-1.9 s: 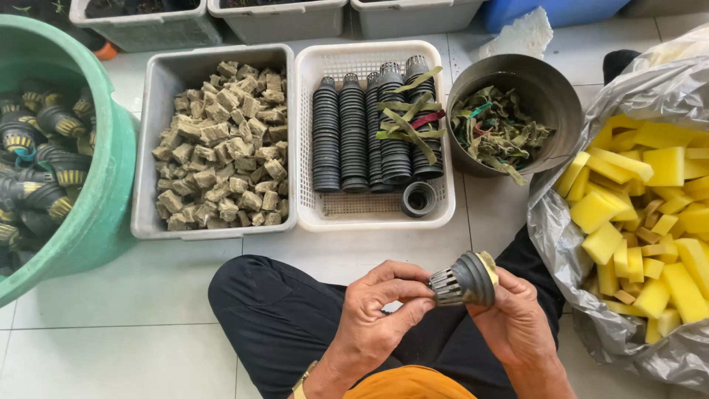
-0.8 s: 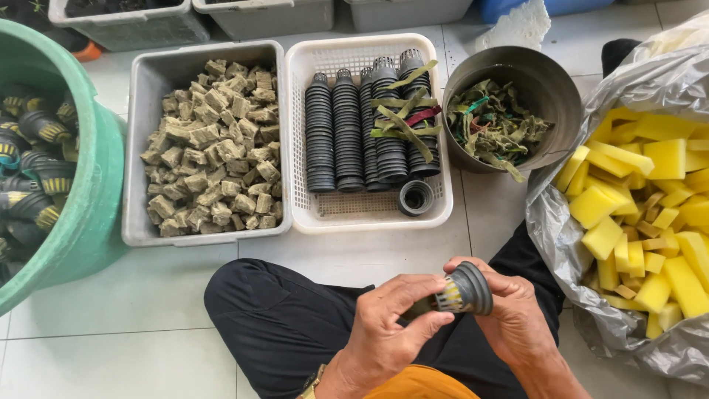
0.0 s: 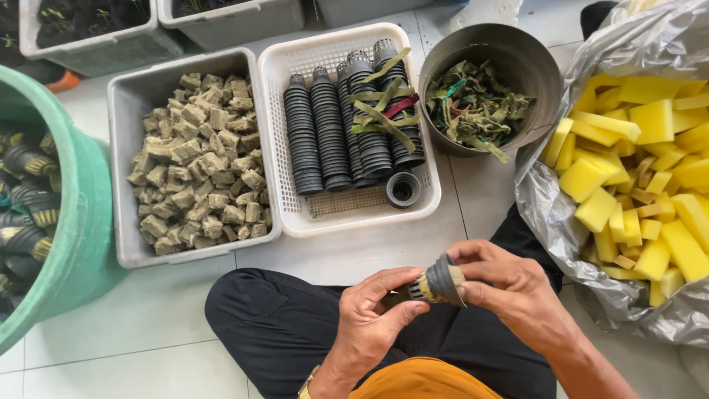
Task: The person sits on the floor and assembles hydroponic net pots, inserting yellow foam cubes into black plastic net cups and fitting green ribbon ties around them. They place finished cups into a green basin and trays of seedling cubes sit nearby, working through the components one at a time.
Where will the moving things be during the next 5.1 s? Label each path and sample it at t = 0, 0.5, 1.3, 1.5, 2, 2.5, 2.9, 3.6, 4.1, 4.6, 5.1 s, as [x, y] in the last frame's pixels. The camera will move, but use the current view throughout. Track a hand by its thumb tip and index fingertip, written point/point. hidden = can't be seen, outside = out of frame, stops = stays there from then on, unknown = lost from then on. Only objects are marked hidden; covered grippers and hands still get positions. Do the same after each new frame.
black net cup with foam and ribbon: [439, 282] [460, 293] [446, 294] [423, 307] [420, 299] [409, 294] [394, 284] [356, 285] [326, 268] [54, 271] hidden
left hand: [426, 309]/[419, 275] [445, 318]/[439, 284] [431, 331]/[420, 269] [423, 314]/[414, 276] [412, 306]/[408, 272] [401, 301]/[395, 269] [395, 300]/[389, 261] [345, 301]/[368, 277] [326, 293]/[330, 258] [62, 277]/[52, 259] [308, 271]/[302, 255]
right hand: [464, 295]/[450, 279] [467, 295]/[456, 286] [462, 306]/[463, 290] [436, 327]/[439, 297] [413, 348]/[426, 293] [397, 357]/[407, 297] [411, 346]/[412, 299] [392, 317]/[394, 262] [355, 307]/[356, 298] [364, 319]/[371, 318] [386, 290]/[389, 287]

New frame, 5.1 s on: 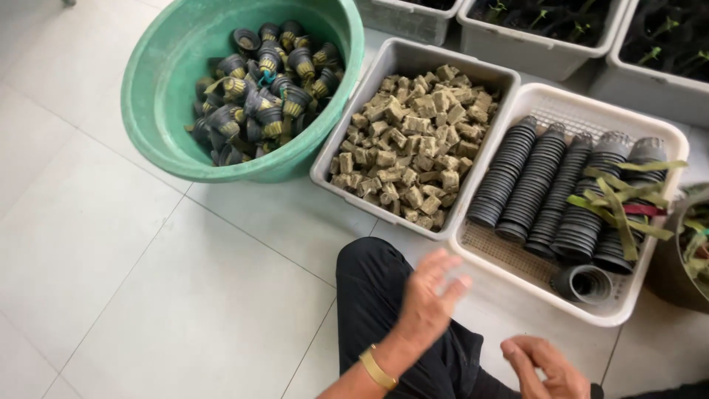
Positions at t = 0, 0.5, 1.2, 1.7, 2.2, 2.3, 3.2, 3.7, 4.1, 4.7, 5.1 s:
green ribbon strip: [598, 208] [598, 208] [598, 208] [598, 208] [598, 208] [598, 208] [609, 218] outside [651, 268] [668, 342] outside
left hand: [465, 279]/[463, 262] [419, 239]/[463, 206] [511, 289]/[502, 244] [524, 188]/[517, 173] [534, 211]/[531, 198] [543, 221]/[540, 206] [611, 201]/[621, 193] [657, 200]/[658, 193] [658, 268]/[666, 268] [624, 293]/[630, 294] outside
right hand: [506, 345]/[508, 344] [548, 318]/[577, 283] [581, 309]/[592, 294] [602, 318]/[612, 307] [658, 236]/[662, 219] [656, 242]/[656, 224] [620, 232]/[627, 221] outside [668, 322]/[644, 307] outside outside

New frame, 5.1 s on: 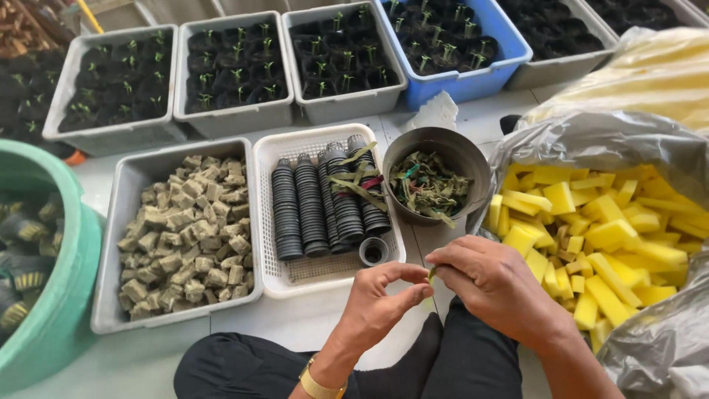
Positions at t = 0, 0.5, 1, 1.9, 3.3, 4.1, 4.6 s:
green ribbon strip: [430, 277] [417, 269] [410, 278] [437, 293] [440, 293] [555, 309] [560, 322]
left hand: [427, 288]/[429, 278] [415, 280]/[418, 274] [404, 266]/[413, 266] [439, 270]/[446, 275] [430, 295]/[436, 289] [574, 272]/[582, 261] [608, 260]/[601, 258]
right hand: [442, 272]/[434, 259] [428, 267]/[422, 254] [423, 277]/[420, 264] [456, 270]/[450, 264] [465, 280]/[454, 270] [568, 317]/[566, 309] [576, 325]/[571, 314]

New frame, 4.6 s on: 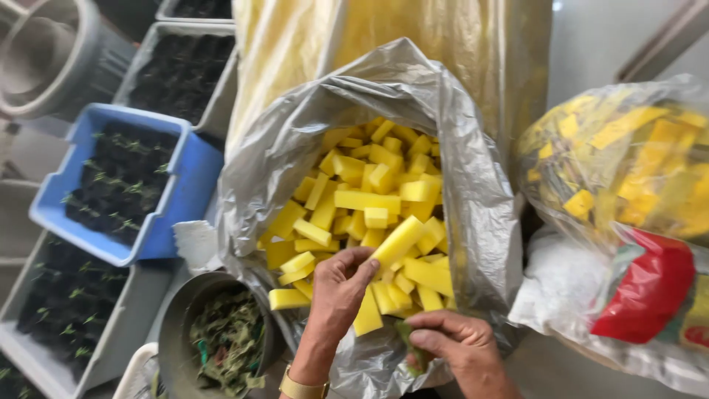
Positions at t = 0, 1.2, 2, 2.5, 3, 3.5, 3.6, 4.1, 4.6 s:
green ribbon strip: [410, 346] outside outside outside outside outside outside outside outside
yellow foam strip: [397, 243] outside outside outside outside outside outside outside outside
left hand: [374, 260]/[376, 253] outside outside outside outside outside outside outside outside
right hand: [417, 339]/[409, 328] outside outside outside outside outside outside outside outside

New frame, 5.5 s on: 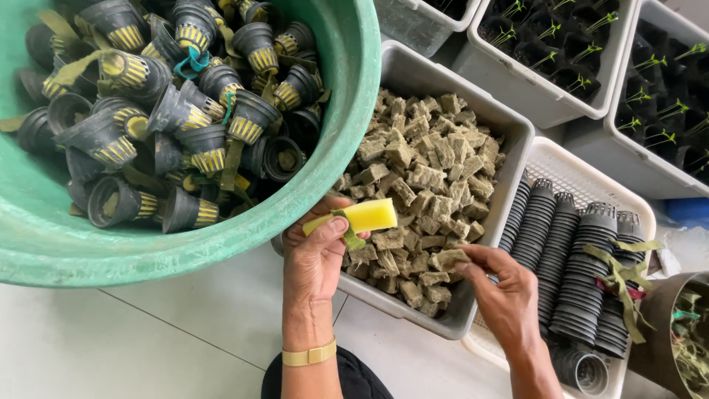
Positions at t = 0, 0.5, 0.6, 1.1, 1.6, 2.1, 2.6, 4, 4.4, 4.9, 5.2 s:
green ribbon strip: [347, 231] [353, 232] [354, 233] [381, 232] [408, 232] [435, 232] [426, 223] hidden hidden hidden hidden
yellow foam strip: [351, 218] [359, 225] [359, 225] [420, 225] [439, 227] [436, 228] [427, 223] [508, 366] outside outside outside
tan rockwool cube: hidden hidden hidden [455, 246] [445, 247] [450, 250] [456, 253] [509, 365] outside stops
tan rockwool cube: [449, 260] [421, 263] [421, 263] hidden hidden hidden hidden hidden hidden hidden hidden
left hand: [342, 224]/[338, 205] [350, 225]/[346, 188] [350, 226]/[345, 190] [418, 229]/[422, 203] [437, 243]/[451, 229] [435, 238]/[435, 221] [431, 229]/[426, 211] [489, 394]/[496, 354] outside/[510, 388] outside/[506, 382] outside/[512, 391]
right hand: [464, 266]/[460, 250] [441, 251]/[442, 246] [442, 256]/[443, 247] [473, 255]/[460, 248] [466, 255]/[454, 240] [461, 258]/[458, 240] [470, 257]/[466, 235] [524, 366]/[515, 357] outside/[591, 378] outside outside

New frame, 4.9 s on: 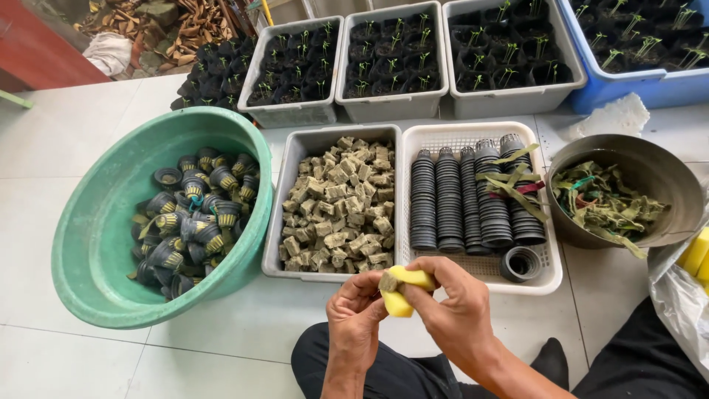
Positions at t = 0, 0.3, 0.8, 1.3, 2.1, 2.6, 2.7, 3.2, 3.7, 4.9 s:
green ribbon strip: hidden hidden hidden [423, 309] [434, 317] [441, 322] [443, 323] hidden hidden hidden
yellow foam strip: [405, 289] [410, 292] [418, 300] [424, 286] [409, 283] [435, 289] [442, 290] [518, 312] [602, 311] [630, 308]
tan rockwool cube: [389, 283] [393, 284] [400, 295] [410, 282] [403, 275] [428, 283] [435, 287] [520, 311] [606, 311] [636, 308]
empty black net cup: [521, 264] [521, 264] [521, 264] [521, 264] [521, 264] [521, 264] [521, 264] [521, 264] [521, 264] [536, 264]
left hand: [388, 298]/[382, 276] [398, 304]/[388, 280] [401, 308]/[397, 284] [419, 301]/[409, 279] [408, 288]/[395, 267] [431, 303]/[418, 277] [442, 305]/[430, 282] [496, 308]/[506, 297] [527, 289]/[514, 258] [531, 278]/[533, 242]
right hand: [405, 285]/[413, 268] [411, 288]/[411, 276] [437, 296]/[427, 284] [429, 292]/[432, 278] [422, 299]/[418, 282] [448, 299]/[444, 279] [456, 305]/[452, 283] [524, 326]/[525, 308] [610, 324]/[611, 309] [636, 323]/[643, 305]

